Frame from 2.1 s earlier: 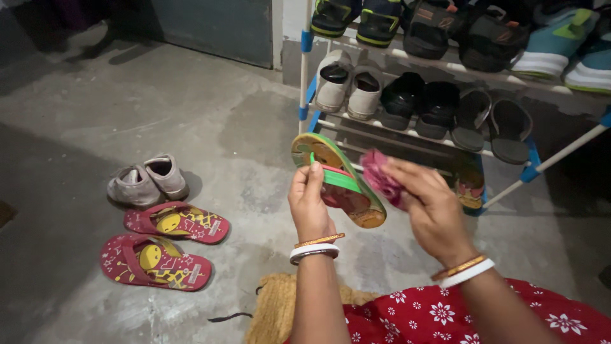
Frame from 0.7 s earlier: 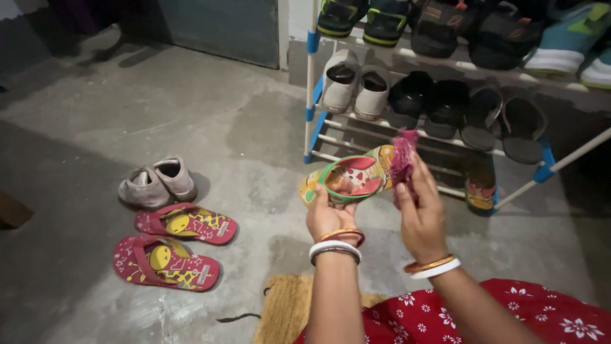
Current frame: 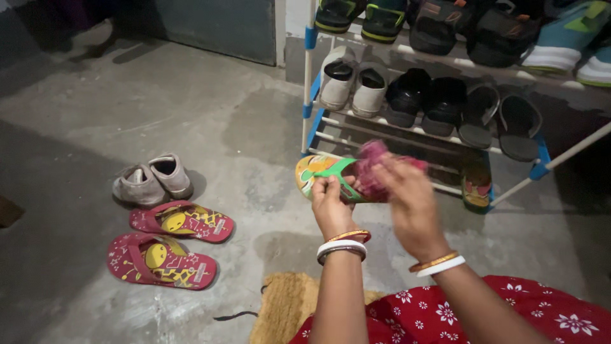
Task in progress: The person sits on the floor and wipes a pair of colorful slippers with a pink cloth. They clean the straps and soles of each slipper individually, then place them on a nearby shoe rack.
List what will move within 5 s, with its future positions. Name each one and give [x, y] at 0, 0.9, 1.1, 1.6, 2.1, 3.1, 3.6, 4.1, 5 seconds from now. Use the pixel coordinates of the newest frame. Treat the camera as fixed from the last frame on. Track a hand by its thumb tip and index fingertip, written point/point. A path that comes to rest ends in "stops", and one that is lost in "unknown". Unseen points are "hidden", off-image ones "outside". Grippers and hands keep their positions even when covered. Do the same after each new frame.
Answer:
yellow slipper with green strap: [347, 180] [337, 179] [337, 182] [367, 175] [367, 178] [361, 188] [383, 214] stops
pink cloth: [376, 168] [375, 191] [395, 182] [395, 164] [418, 168] [395, 165] [430, 194] [419, 200] [432, 191]
left hand: [331, 176]/[334, 174] [327, 173]/[330, 168] [337, 179]/[343, 178] [376, 201]/[376, 178] [374, 197]/[388, 178] [392, 194]/[390, 188] [405, 237]/[408, 224] [400, 237]/[408, 226] [402, 238]/[407, 221]
right hand: [394, 195]/[378, 170] [396, 215]/[374, 195] [411, 201]/[401, 174] [403, 189]/[392, 165] [413, 180]/[413, 156] [415, 188]/[395, 167] [450, 213]/[442, 185] [435, 208]/[418, 198] [446, 210]/[435, 189]

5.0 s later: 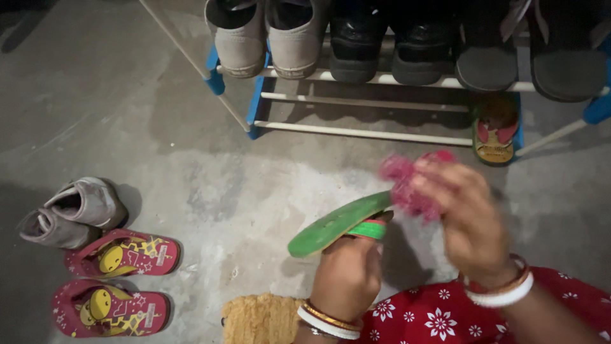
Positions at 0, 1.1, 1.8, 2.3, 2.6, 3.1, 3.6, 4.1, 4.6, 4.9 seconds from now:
yellow slipper with green strap: [347, 222] [328, 216] [324, 215] [326, 216] [333, 213] [335, 214] [336, 216] [341, 216] [345, 218] [334, 214]
pink cloth: [412, 185] [397, 181] [376, 188] [376, 189] [409, 168] [399, 181] [381, 200] [370, 208] [365, 214] [391, 208]
left hand: [377, 250]/[382, 225] [362, 230]/[358, 215] [363, 224]/[358, 214] [367, 231]/[365, 217] [360, 226]/[360, 209] [363, 233]/[363, 222] [358, 241]/[365, 233] [364, 248]/[369, 242] [375, 253]/[377, 251] [349, 246]/[363, 233]
right hand: [438, 208]/[413, 187] [427, 201]/[398, 175] [405, 217]/[375, 194] [398, 217]/[370, 194] [435, 193]/[410, 163] [424, 197]/[397, 174] [411, 213]/[380, 195] [401, 225]/[369, 209] [404, 231]/[366, 214] [417, 213]/[385, 200]

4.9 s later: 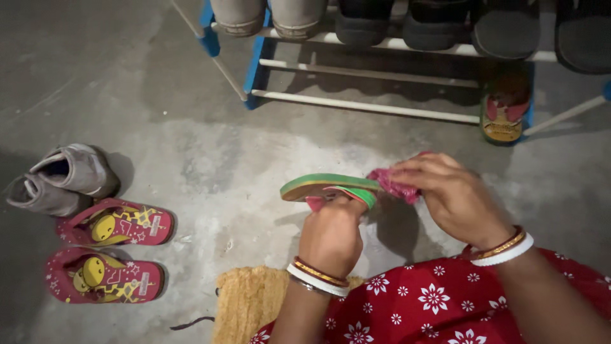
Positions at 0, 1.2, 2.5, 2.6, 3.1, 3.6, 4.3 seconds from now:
yellow slipper with green strap: [336, 188] [328, 184] [326, 192] [328, 194] [330, 195] [324, 193] [329, 193]
pink cloth: [396, 183] [395, 164] [375, 166] [375, 166] [374, 169] [373, 171] [388, 155]
left hand: [351, 221]/[366, 209] [347, 207]/[360, 192] [366, 205]/[363, 192] [368, 203]/[367, 190] [365, 209]/[364, 197] [361, 199]/[360, 192] [346, 188]/[345, 193]
right hand: [423, 188]/[391, 174] [423, 177]/[399, 154] [400, 193]/[372, 167] [400, 191]/[374, 167] [402, 191]/[369, 170] [402, 193]/[371, 171] [411, 178]/[386, 152]

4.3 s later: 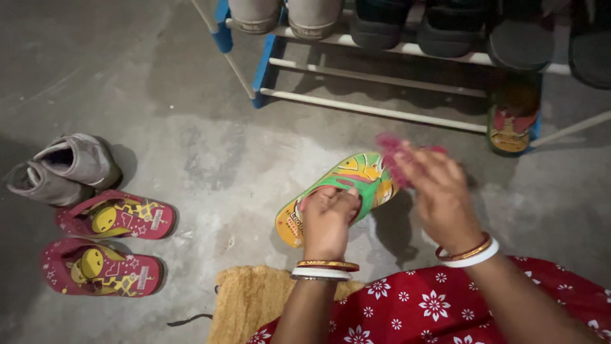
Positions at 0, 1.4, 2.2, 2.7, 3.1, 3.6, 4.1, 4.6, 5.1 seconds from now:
yellow slipper with green strap: [338, 195] [340, 209] [352, 194] [352, 183] [346, 196] [346, 199] [343, 211] [347, 221] [355, 212]
pink cloth: [398, 160] [362, 182] [356, 189] [358, 193] [380, 169] [371, 179] [368, 188] [369, 195] [381, 210]
left hand: [355, 191]/[354, 195] [337, 190]/[351, 184] [321, 181]/[354, 170] [306, 178]/[355, 166] [320, 187]/[344, 177] [328, 190]/[340, 175] [339, 206]/[345, 214] [336, 215]/[333, 210] [345, 211]/[332, 208]
right hand: [421, 184]/[397, 157] [396, 199]/[366, 177] [386, 208]/[357, 186] [390, 210]/[363, 185] [408, 196]/[384, 164] [398, 200]/[374, 175] [396, 207]/[372, 182] [394, 210]/[370, 188] [393, 220]/[378, 203]

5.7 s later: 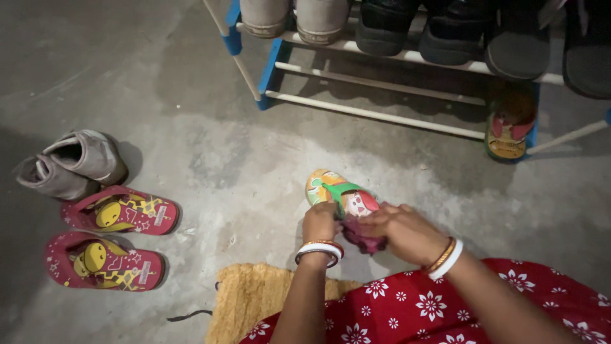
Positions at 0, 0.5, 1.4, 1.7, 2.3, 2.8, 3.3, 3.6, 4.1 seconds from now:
yellow slipper with green strap: [346, 203] [347, 201] [349, 203] [344, 200] [364, 183] [348, 173] [333, 167] stops
pink cloth: [365, 234] [363, 207] [364, 199] [362, 209] [373, 183] [400, 164] [369, 196] [368, 177] [390, 171]
left hand: [331, 201]/[339, 206] [344, 209]/[336, 206] [342, 208]/[336, 202] [342, 205]/[336, 200] [365, 195]/[363, 180] [355, 182]/[349, 169] [314, 165]/[319, 162] [332, 172]/[333, 164] [323, 172]/[321, 165]
right hand: [382, 241]/[355, 229] [386, 225]/[359, 214] [397, 214]/[371, 196] [377, 236]/[359, 219] [388, 200]/[363, 181] [412, 188]/[406, 151] [395, 208]/[361, 198] [398, 204]/[372, 180] [415, 183]/[390, 171]

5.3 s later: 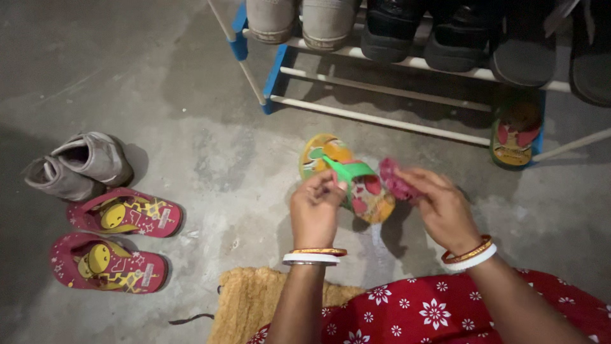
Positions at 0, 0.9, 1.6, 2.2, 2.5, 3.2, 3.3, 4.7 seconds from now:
yellow slipper with green strap: [347, 178] [356, 182] [358, 182] [377, 211] [380, 215] [355, 182] [348, 177] [360, 194]
pink cloth: [396, 180] [385, 174] [398, 175] [398, 171] [390, 167] [385, 190] [393, 184] [406, 164]
left hand: [343, 185]/[340, 174] [363, 189]/[356, 176] [360, 187]/[356, 175] [377, 207]/[381, 196] [378, 205]/[377, 193] [349, 185]/[345, 170] [344, 180]/[340, 165] [357, 194]/[355, 178]
right hand: [418, 197]/[398, 169] [402, 205]/[389, 173] [413, 200]/[401, 168] [415, 201]/[399, 169] [412, 197]/[393, 179] [410, 208]/[390, 179] [412, 201]/[396, 173] [432, 191]/[411, 164]

